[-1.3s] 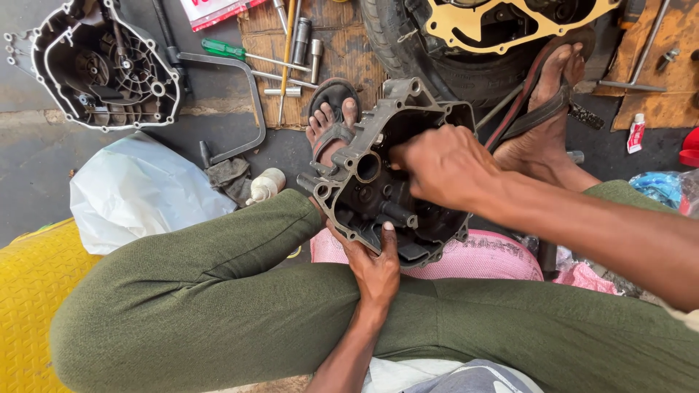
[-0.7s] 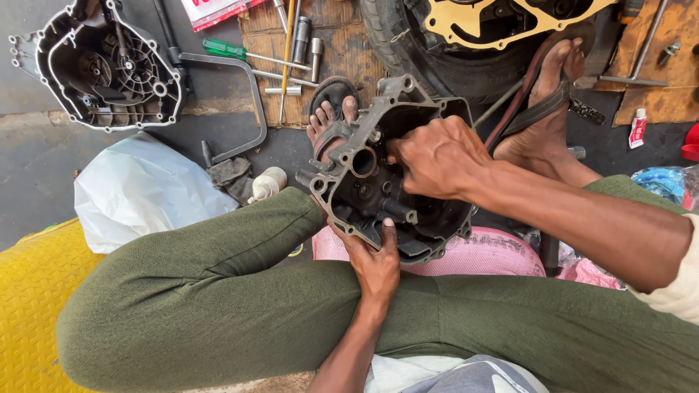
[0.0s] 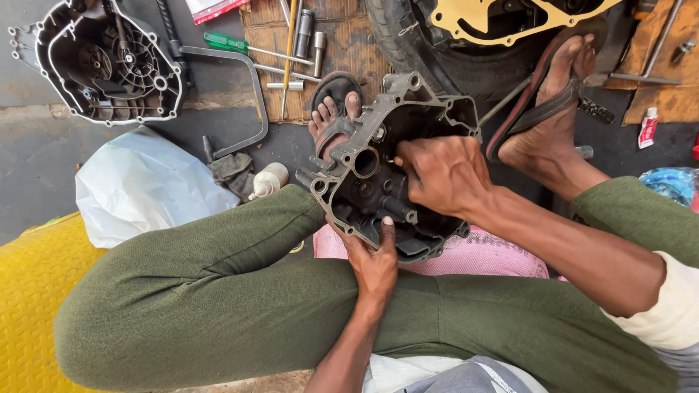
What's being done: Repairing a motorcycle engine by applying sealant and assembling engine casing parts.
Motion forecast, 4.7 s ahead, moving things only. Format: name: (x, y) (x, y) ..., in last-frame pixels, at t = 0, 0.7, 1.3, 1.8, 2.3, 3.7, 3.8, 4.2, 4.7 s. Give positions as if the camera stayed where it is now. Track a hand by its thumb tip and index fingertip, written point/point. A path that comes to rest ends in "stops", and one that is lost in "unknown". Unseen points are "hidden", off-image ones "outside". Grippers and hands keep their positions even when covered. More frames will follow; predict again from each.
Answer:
thin metal pin: (391, 162) (411, 148) (391, 158) (395, 147) hidden hidden hidden (388, 146) (383, 146)
right hand: (408, 163)/(408, 161) (432, 164)/(423, 150) (421, 177)/(403, 156) (413, 165)/(404, 145) (407, 146)/(404, 144) (418, 163)/(417, 152) (419, 166)/(415, 152) (404, 152)/(404, 158) (395, 153)/(397, 152)

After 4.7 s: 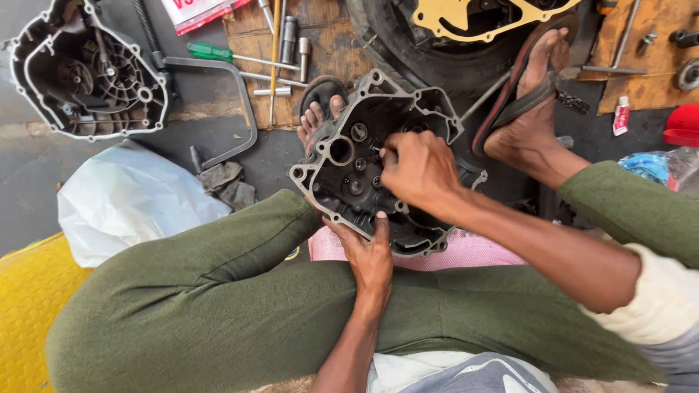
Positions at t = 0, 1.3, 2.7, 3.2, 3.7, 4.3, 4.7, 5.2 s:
right hand: (389, 155)/(390, 154) (392, 152)/(391, 155) (424, 161)/(401, 130) (416, 160)/(395, 133) (417, 171)/(399, 137) (422, 151)/(401, 134) (413, 179)/(409, 159) (415, 178)/(398, 153)

